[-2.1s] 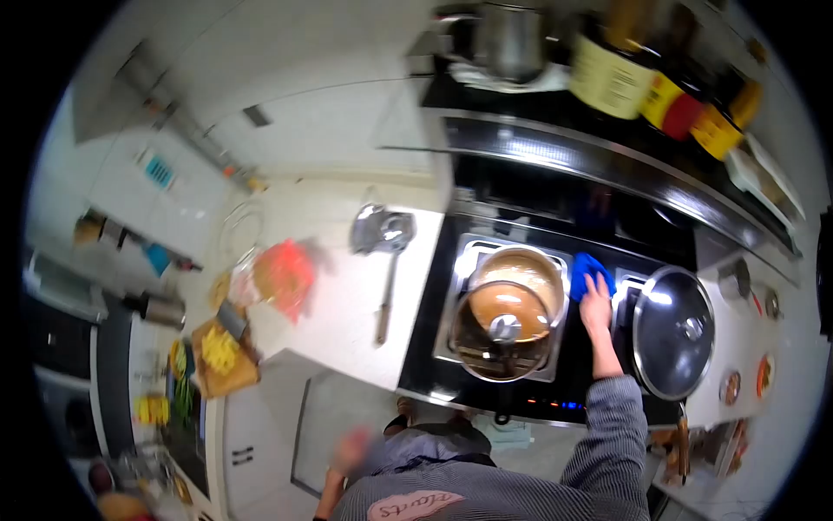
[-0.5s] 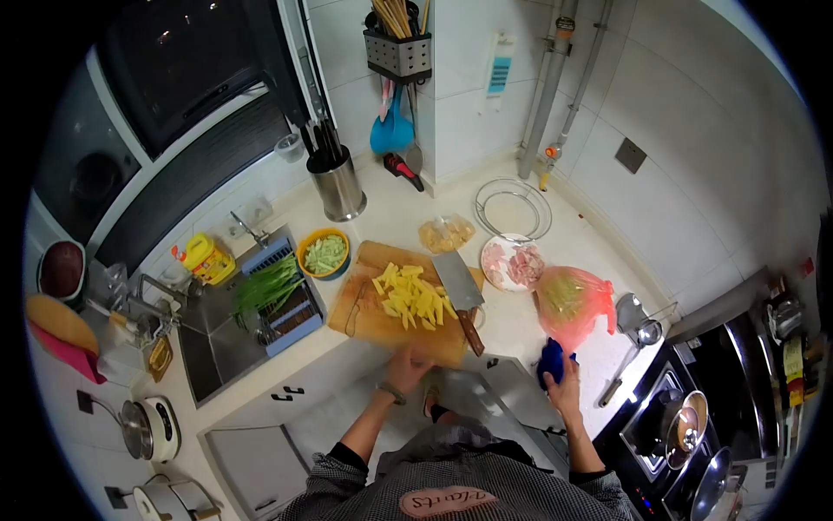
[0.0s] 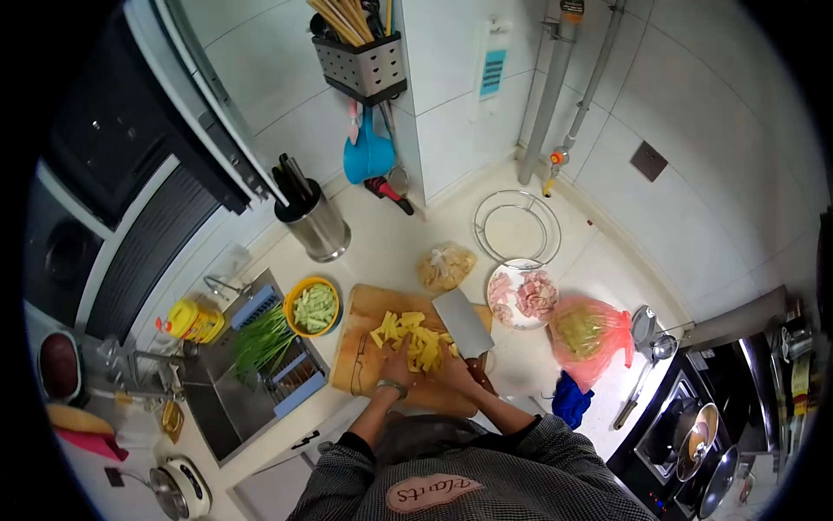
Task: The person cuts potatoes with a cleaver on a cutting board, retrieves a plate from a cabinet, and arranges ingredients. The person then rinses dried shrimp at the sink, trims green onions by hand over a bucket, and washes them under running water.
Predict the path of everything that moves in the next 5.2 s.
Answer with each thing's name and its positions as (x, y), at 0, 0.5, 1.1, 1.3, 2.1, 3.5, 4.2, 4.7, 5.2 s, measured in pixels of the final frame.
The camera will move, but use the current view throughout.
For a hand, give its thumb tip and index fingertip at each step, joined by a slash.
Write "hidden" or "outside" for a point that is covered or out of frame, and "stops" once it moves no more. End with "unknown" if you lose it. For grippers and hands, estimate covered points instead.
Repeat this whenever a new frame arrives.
cleaver with wooden handle: (465, 331) (465, 331) (465, 331) (465, 331) (482, 338) (476, 342) stops
cut potato strips: (413, 339) (414, 335) (407, 333) (388, 336) (424, 349) (421, 350) (410, 351) (428, 348) (428, 349)
left hand: (425, 376)/(405, 332) (418, 371)/(415, 345) (310, 324)/(314, 295) (319, 323)/(316, 292) (423, 341)/(432, 331) (406, 326)/(403, 317) (394, 359)/(387, 328) (418, 360)/(413, 335) (418, 358)/(408, 334)
right hand: (425, 374)/(442, 339) (414, 361)/(430, 341) (321, 319)/(325, 303) (390, 333)/(393, 319) (486, 381)/(491, 368) (472, 390)/(476, 377) stops

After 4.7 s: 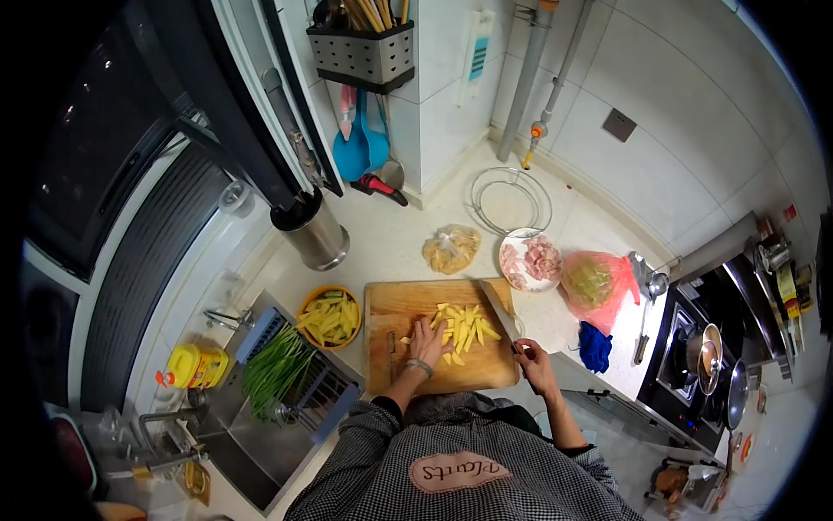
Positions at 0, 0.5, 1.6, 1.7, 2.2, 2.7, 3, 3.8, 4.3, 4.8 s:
left hand: (452, 344)/(441, 320) (452, 342)/(436, 321) (372, 323)/(355, 308) (425, 352)/(413, 326) (441, 353)/(431, 340) (426, 330)/(428, 317) (418, 329)/(415, 318) (352, 310)/(344, 297) (451, 332)/(450, 317) (342, 316)/(332, 308)

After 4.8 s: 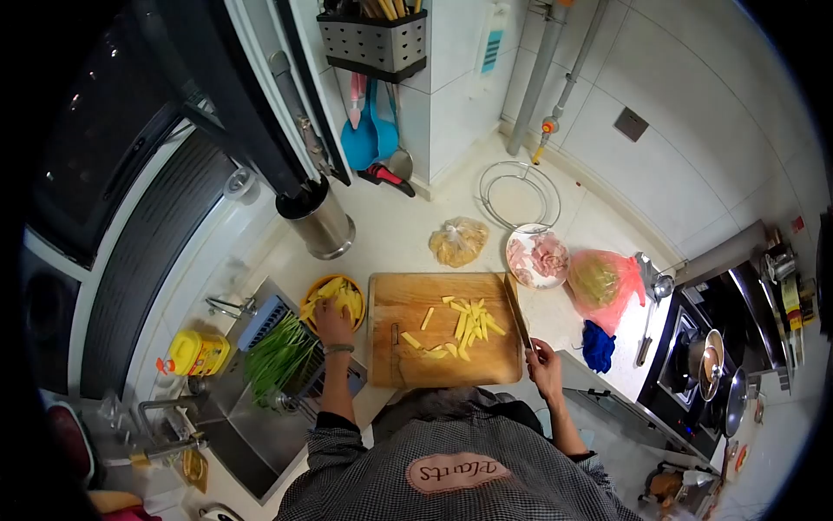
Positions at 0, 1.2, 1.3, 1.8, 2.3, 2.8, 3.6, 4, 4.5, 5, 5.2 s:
cleaver with wooden handle: (517, 313) (378, 303) (357, 308) (398, 298) (439, 330) (491, 332) (496, 358) (447, 339) (374, 313) (435, 310) (464, 322)
cut potato strips: (469, 324) (365, 295) (342, 297) (330, 302) stops
left hand: (346, 306)/(336, 298) (377, 292)/(367, 277) (353, 293)/(346, 280) (344, 300)/(333, 286) (377, 317)/(379, 304) (382, 302)/(381, 303) (430, 347)/(425, 328) (444, 343)/(424, 319) (368, 313)/(357, 292) (348, 310)/(333, 288) (409, 341)/(406, 327)
right hand: (529, 351)/(530, 341) (404, 337)/(403, 346) (380, 334)/(380, 345) (426, 329)/(423, 332) (475, 360)/(477, 347) (511, 368)/(510, 361) (517, 388)/(508, 401) (468, 373)/(458, 384) (401, 347)/(397, 363) (456, 349)/(458, 343) (479, 362)/(484, 348)

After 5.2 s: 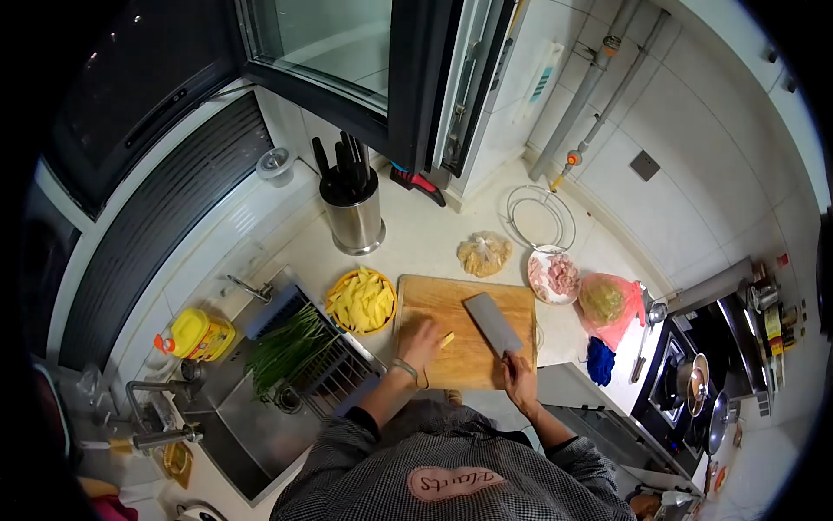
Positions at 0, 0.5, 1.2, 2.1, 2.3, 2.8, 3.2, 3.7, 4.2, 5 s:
slim metal peeler: (420, 352) (420, 352) (458, 357) outside hidden hidden hidden hidden hidden hidden
left hand: (440, 341)/(438, 327) (369, 301)/(367, 290) (461, 374)/(453, 363) (368, 412)/(360, 402) (365, 397)/(358, 390) (356, 325)/(353, 322) (352, 305)/(346, 303) (358, 324)/(352, 319) (449, 442)/(455, 439) (487, 463)/(478, 457)
right hand: (506, 365)/(510, 352) (504, 372)/(506, 357) (464, 337)/(460, 344) outside outside (561, 90)/(546, 62) (555, 305)/(552, 294) (549, 422)/(547, 419) (483, 517)/(480, 516) outside

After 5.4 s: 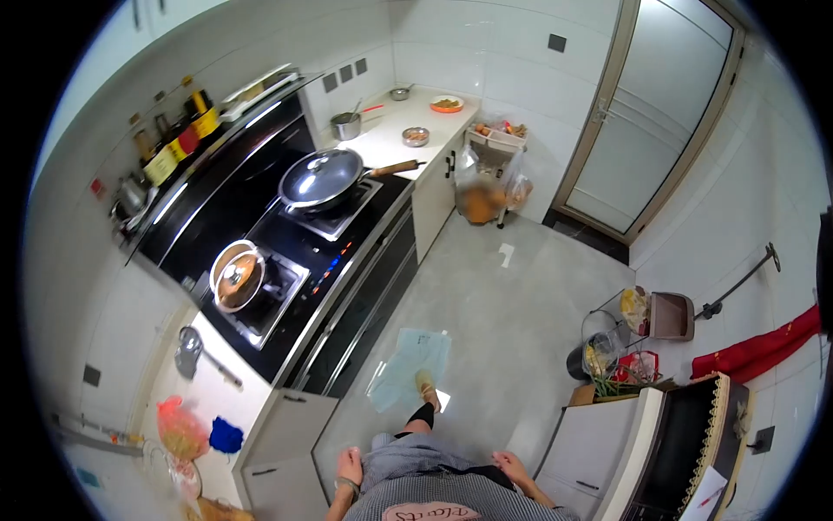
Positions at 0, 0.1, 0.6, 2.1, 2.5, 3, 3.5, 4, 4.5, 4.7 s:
white cabinet door: (431, 208) (431, 208) (431, 208) (431, 208) (435, 215) (442, 225) stops
large empty steel bowl: hidden hidden hidden hidden hidden hidden (426, 173) (427, 172) (440, 161) (443, 157)
left hand: (355, 450)/(352, 454) (358, 427)/(357, 434) (414, 316)/(410, 322) (538, 244)/(537, 253) unknown
right hand: (493, 456)/(491, 457) (512, 434)/(510, 436) (562, 378)/(559, 382) (458, 167)/(452, 165) unknown

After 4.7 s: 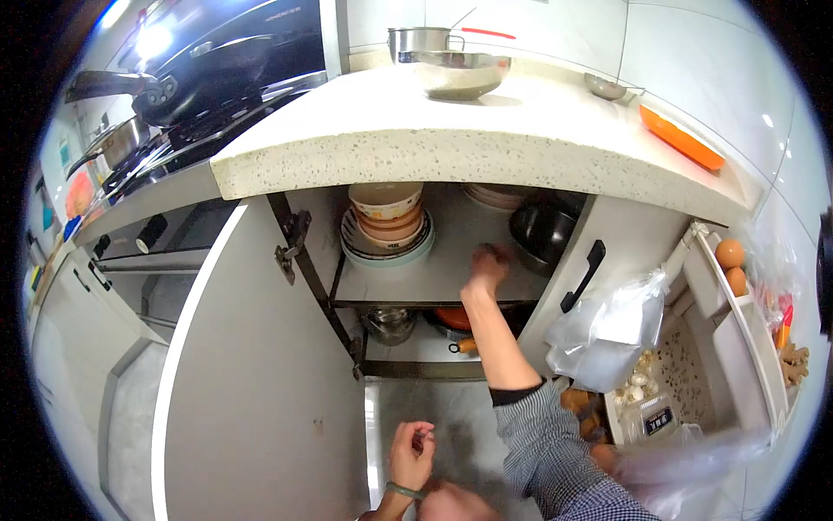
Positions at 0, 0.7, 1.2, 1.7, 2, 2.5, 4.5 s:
white patterned plate: (495, 195) (483, 201) (475, 201) (471, 199) (468, 199) (456, 200) hidden
left hand: (429, 436)/(428, 429) (423, 432)/(425, 424) (427, 429)/(428, 421) (433, 432)/(431, 420) (436, 437)/(431, 425) (451, 450)/(444, 436) unknown
right hand: (485, 244)/(490, 238) (487, 183)/(489, 176) (478, 185)/(481, 177) (473, 184)/(477, 175) (470, 183)/(477, 171) (453, 230)/(459, 208) unknown

